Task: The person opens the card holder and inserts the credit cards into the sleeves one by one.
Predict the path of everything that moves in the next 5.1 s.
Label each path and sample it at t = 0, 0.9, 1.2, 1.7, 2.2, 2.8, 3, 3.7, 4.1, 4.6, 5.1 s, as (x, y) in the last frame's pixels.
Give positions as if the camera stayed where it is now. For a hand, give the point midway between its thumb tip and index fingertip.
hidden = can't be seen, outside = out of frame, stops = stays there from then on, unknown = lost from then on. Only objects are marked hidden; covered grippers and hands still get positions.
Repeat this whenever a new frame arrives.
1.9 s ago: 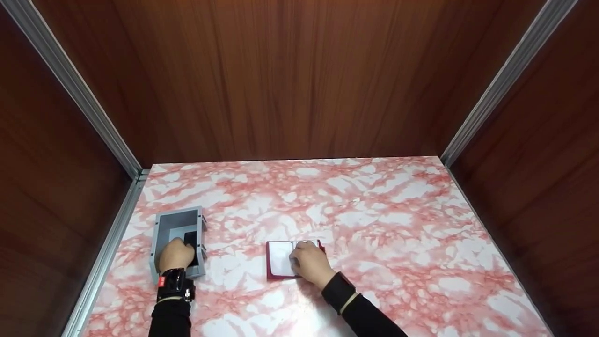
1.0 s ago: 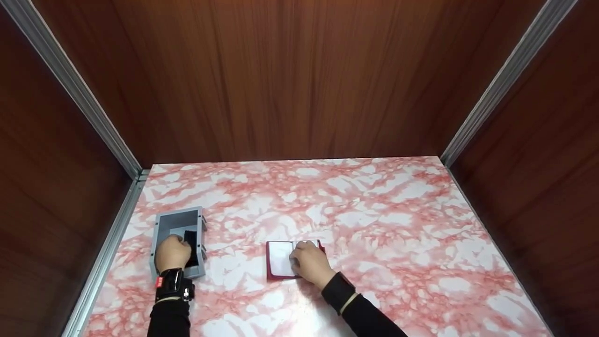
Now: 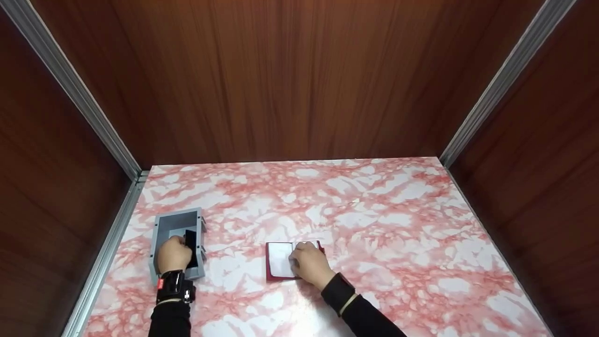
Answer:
black credit card: (190, 244) (178, 235) (176, 231) (195, 223) (228, 222) (250, 224) (255, 224) (279, 231) (288, 234) (296, 235) (301, 236)
left hand: (189, 242) (171, 232) (168, 228) (190, 222) (222, 219) (246, 221) (250, 221) (275, 227) (283, 231) (292, 233) (298, 235)
right hand: (297, 260) (297, 260) (297, 260) (297, 261) (297, 260) (301, 256) (302, 253) (313, 235) (314, 230) stops

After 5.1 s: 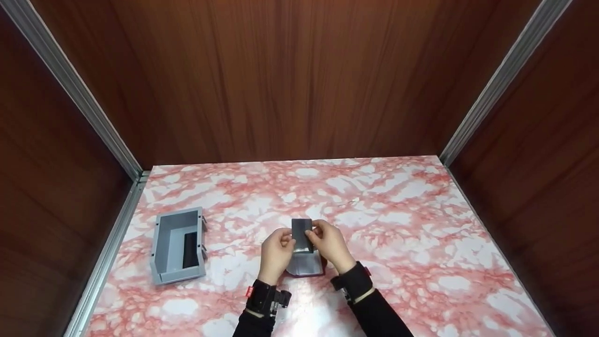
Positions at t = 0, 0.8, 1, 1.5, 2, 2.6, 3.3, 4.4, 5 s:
black credit card: (301, 235) (308, 233) (311, 232) (313, 235) (313, 237) (311, 238) (307, 242) (300, 247) (299, 247)
left hand: (298, 234) (291, 231) (286, 231) (288, 238) (284, 241) (278, 244) (274, 248) stops
right hand: (313, 225) (319, 223) (323, 222) (325, 225) (324, 227) (323, 228) (318, 231) (311, 238) (310, 239)

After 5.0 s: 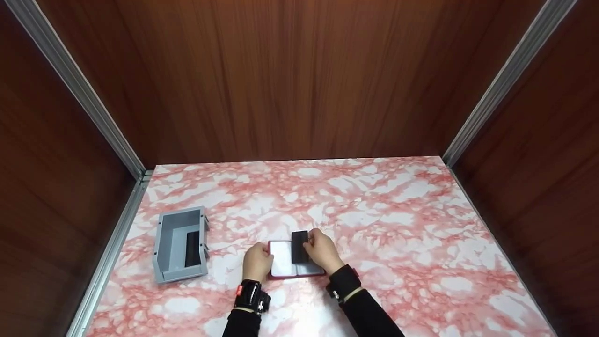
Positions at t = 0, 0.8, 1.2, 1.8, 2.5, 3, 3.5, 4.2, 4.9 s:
black credit card: (300, 247) (299, 253) (299, 255) (295, 257) (288, 258) stops
right hand: (311, 239) (309, 242) (309, 244) (306, 245) (300, 247) (296, 247) (296, 248) (298, 249) (312, 242)

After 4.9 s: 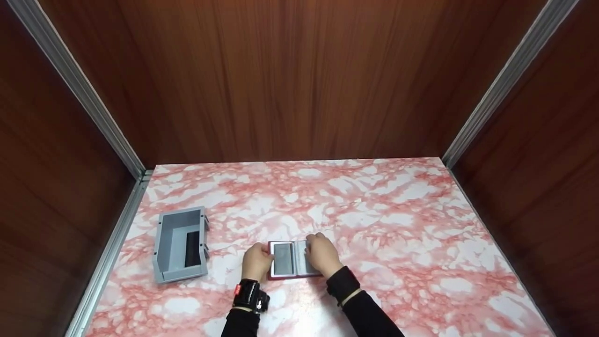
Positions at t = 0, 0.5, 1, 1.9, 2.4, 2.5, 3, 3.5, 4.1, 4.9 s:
right hand: (312, 243) (319, 245) (319, 243) (316, 246) (313, 248) (311, 248) (306, 251) (299, 251) stops

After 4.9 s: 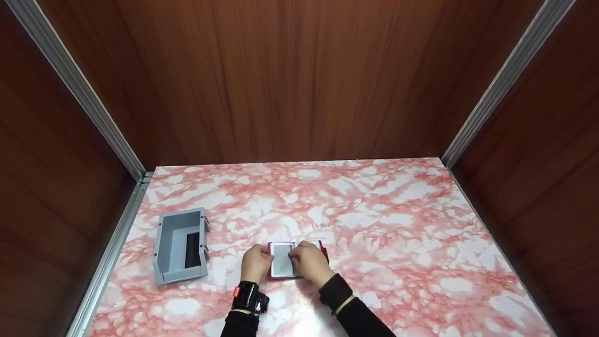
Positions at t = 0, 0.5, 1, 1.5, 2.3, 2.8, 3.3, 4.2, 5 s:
left hand: (275, 251) (274, 252) (274, 251) (275, 251) (275, 251) (277, 247) (274, 243) (227, 224) (192, 230)
right hand: (297, 253) (298, 253) (308, 248) (317, 255) (325, 262) stops

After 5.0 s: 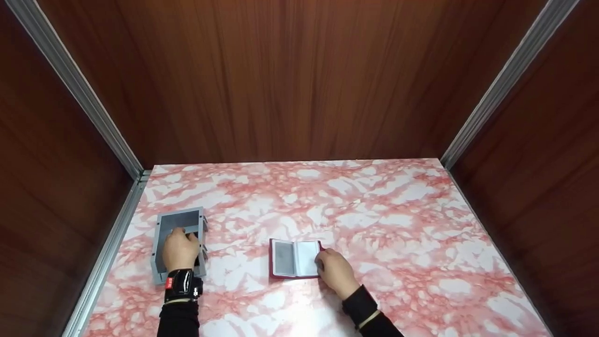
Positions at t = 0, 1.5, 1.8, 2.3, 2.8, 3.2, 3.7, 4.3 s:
left hand: (191, 230) (192, 247) (193, 246) (191, 244) (190, 240) (193, 239) (195, 238) (186, 236)

